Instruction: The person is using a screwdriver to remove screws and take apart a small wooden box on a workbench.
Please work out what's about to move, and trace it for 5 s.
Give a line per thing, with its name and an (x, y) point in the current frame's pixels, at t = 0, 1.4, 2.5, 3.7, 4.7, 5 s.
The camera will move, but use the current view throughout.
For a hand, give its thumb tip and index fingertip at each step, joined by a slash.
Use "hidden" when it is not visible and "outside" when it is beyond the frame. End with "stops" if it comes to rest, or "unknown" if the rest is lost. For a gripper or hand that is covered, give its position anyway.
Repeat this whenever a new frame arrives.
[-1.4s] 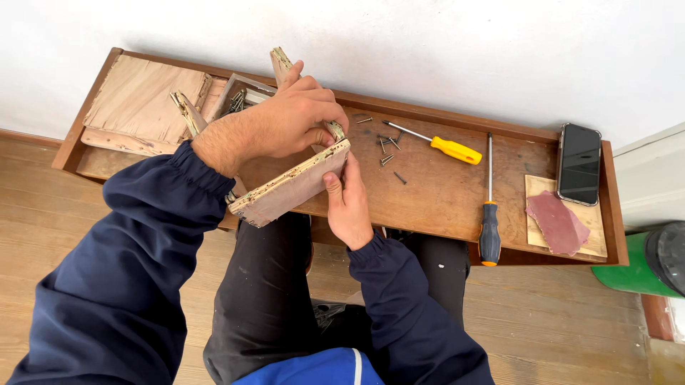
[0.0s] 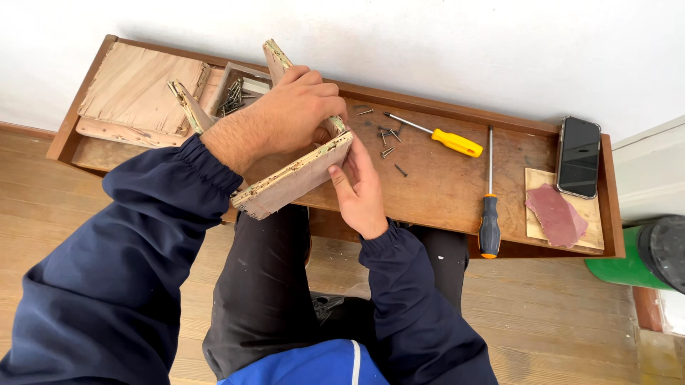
left hand: (322, 130)/(336, 121) (322, 124)/(352, 128) (351, 131)/(349, 132) (351, 132)/(340, 133) stops
right hand: (333, 166)/(347, 130) (336, 153)/(347, 121) (341, 155)/(352, 130) (336, 175)/(338, 155) stops

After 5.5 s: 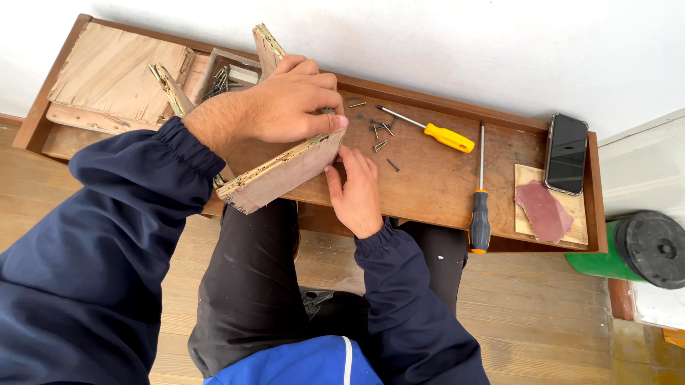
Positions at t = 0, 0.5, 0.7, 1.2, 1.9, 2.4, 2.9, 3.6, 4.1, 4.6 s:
brass-coloured screw: (379, 145) (379, 145) (379, 145) (379, 145) (379, 145) (379, 145) (381, 145) (385, 144) (369, 144) (343, 144)
right hand: (330, 168)/(330, 151) (332, 168)/(330, 151) (332, 168)/(331, 150) (326, 172)/(331, 152) (396, 175)/(398, 170) (399, 170)/(397, 168) (375, 153)/(371, 145) (393, 154)/(387, 141) (385, 150)/(380, 144) (354, 152)/(354, 155)

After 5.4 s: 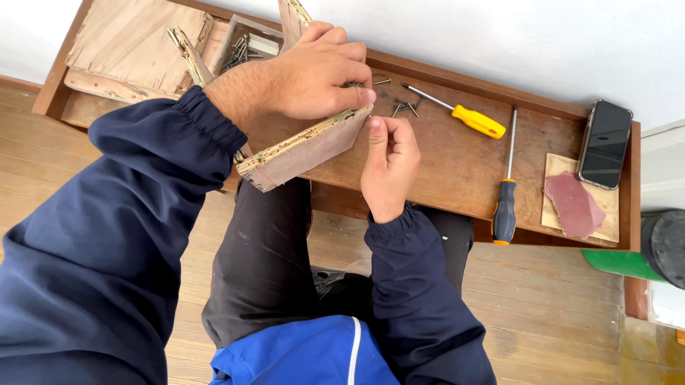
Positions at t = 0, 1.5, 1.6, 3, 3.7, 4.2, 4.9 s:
left hand: (373, 98)/(359, 99) (373, 95)/(359, 97) (374, 97)/(360, 99) (378, 94)/(355, 98) (378, 93)/(355, 100) (378, 92)/(355, 100) (341, 83)/(368, 69)
right hand: (379, 121)/(371, 128) (384, 116)/(364, 142) (382, 119)/(370, 133) (379, 116)/(361, 139) (379, 115)/(363, 140) (380, 114)/(358, 139) (364, 126)/(374, 104)

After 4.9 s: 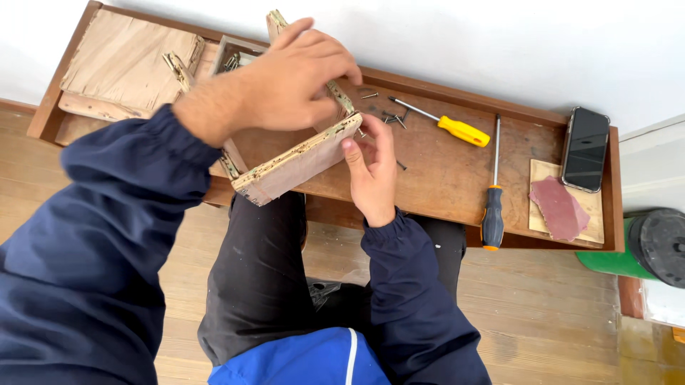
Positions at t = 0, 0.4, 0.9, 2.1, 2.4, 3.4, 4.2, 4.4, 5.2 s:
grey and orange screwdriver: (495, 190) (495, 190) (495, 190) (495, 190) (495, 190) (496, 189) (425, 212) stops
left hand: (325, 100)/(351, 87) (335, 107)/(343, 94) (339, 109)/(343, 101) (355, 135)/(348, 100) (355, 136)/(348, 101) (352, 130)/(345, 99) stops
right hand: (349, 140)/(359, 119) (351, 137)/(356, 116) (352, 136)/(357, 116) (349, 142)/(343, 147) (350, 141)/(347, 140) (493, 221)/(511, 210) (451, 245)/(457, 238) (451, 245)/(456, 238) (457, 246)/(460, 242)

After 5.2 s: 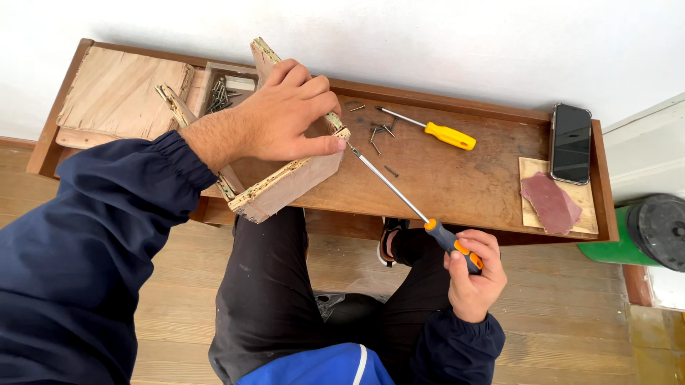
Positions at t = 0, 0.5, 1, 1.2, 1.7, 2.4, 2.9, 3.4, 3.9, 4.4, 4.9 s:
grey and orange screwdriver: (424, 218) (428, 224) (410, 234) stops
right hand: (455, 250)/(457, 245) (476, 272)/(480, 254) (443, 286)/(450, 269) (451, 293)/(443, 261) (437, 294)/(454, 273) (462, 292)/(441, 271) (458, 295)/(442, 274) (451, 293)/(449, 271) (452, 289)/(444, 279) (451, 299)/(442, 273) (439, 293)/(447, 276)

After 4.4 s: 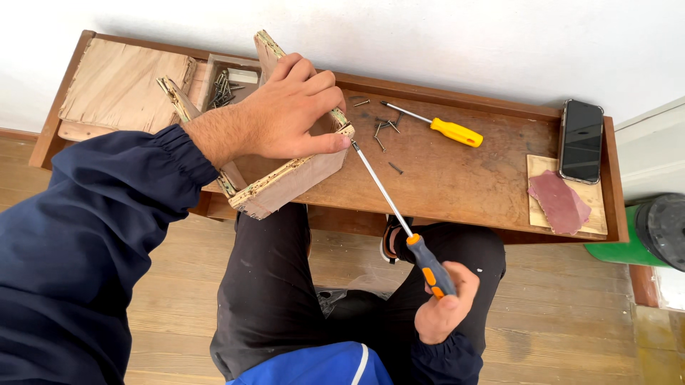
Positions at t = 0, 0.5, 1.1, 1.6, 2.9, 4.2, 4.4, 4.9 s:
right hand: (453, 299)/(444, 271) (441, 293)/(450, 275) (434, 283)/(447, 261) (439, 277)/(456, 268) (447, 289)/(460, 274) (439, 293)/(450, 275) (436, 294)/(446, 271) (432, 294)/(452, 277)

